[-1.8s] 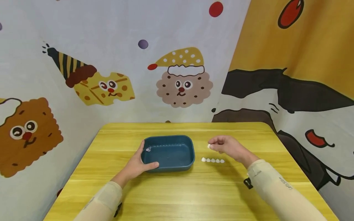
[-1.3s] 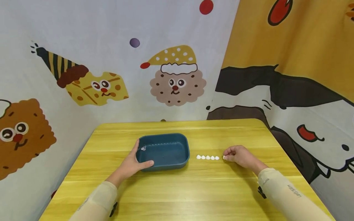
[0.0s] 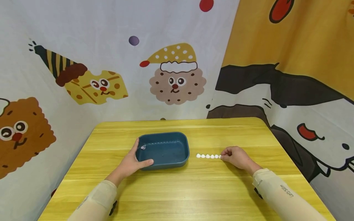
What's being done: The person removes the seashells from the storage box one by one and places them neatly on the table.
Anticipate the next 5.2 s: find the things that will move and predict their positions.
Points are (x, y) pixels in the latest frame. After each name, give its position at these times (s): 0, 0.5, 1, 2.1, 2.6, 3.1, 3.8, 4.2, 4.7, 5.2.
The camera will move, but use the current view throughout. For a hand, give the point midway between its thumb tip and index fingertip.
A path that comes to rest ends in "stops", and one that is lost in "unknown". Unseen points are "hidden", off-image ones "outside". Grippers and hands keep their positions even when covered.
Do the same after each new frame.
right hand: (223, 158) (221, 158) (221, 158) (152, 148) (145, 158) (146, 160) (150, 155) stops

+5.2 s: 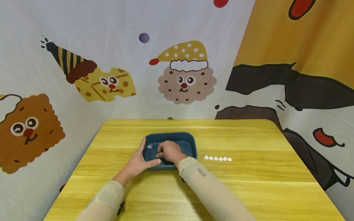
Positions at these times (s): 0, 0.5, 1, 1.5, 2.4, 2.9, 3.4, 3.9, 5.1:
small white seashell: hidden hidden hidden (156, 155) (156, 156) (156, 152) (164, 142) (220, 140) (233, 159)
right hand: (157, 156) (157, 157) (156, 157) (156, 156) (155, 157) (155, 154) (164, 143) (220, 141) (235, 161)

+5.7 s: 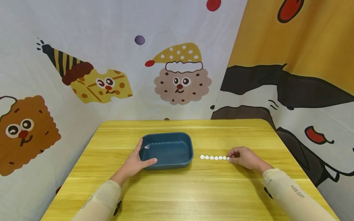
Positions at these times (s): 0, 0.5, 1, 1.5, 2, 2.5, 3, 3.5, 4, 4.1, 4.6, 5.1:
small white seashell: (147, 147) (147, 147) (147, 147) (147, 147) (147, 147) (147, 147) (147, 147) (147, 147) (149, 149) (149, 149) (151, 152) (155, 151)
right hand: (229, 160) (229, 159) (229, 159) (212, 140) (150, 149) (144, 163) (150, 166) (168, 160) (148, 152) (150, 153) (152, 155) (155, 151)

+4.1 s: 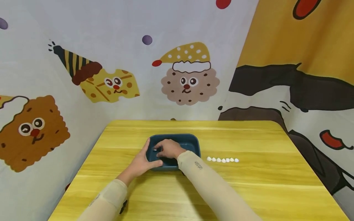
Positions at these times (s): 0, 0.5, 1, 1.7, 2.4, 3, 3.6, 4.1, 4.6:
small white seashell: (155, 150) (157, 152) (161, 151) (160, 151) hidden hidden hidden (240, 143) (250, 155)
right hand: (156, 153) (157, 156) (161, 152) (159, 150) (159, 153) (161, 148) (190, 140) (240, 143) (251, 155)

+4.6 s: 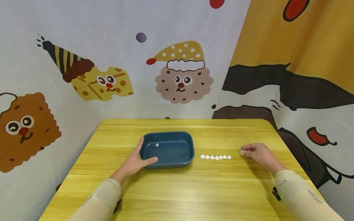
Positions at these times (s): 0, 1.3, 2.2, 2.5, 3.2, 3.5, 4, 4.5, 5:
small white seashell: (242, 152) (241, 154) (234, 156) stops
right hand: (243, 152) (241, 155) (233, 158) (233, 157) (235, 154) stops

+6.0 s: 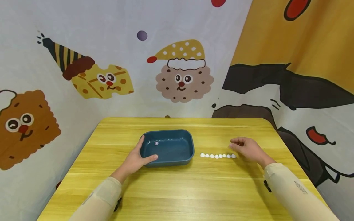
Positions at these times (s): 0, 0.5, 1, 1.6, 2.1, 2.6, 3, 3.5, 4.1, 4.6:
right hand: (231, 144) (190, 134) (166, 139) (163, 143) (154, 145) (155, 149) stops

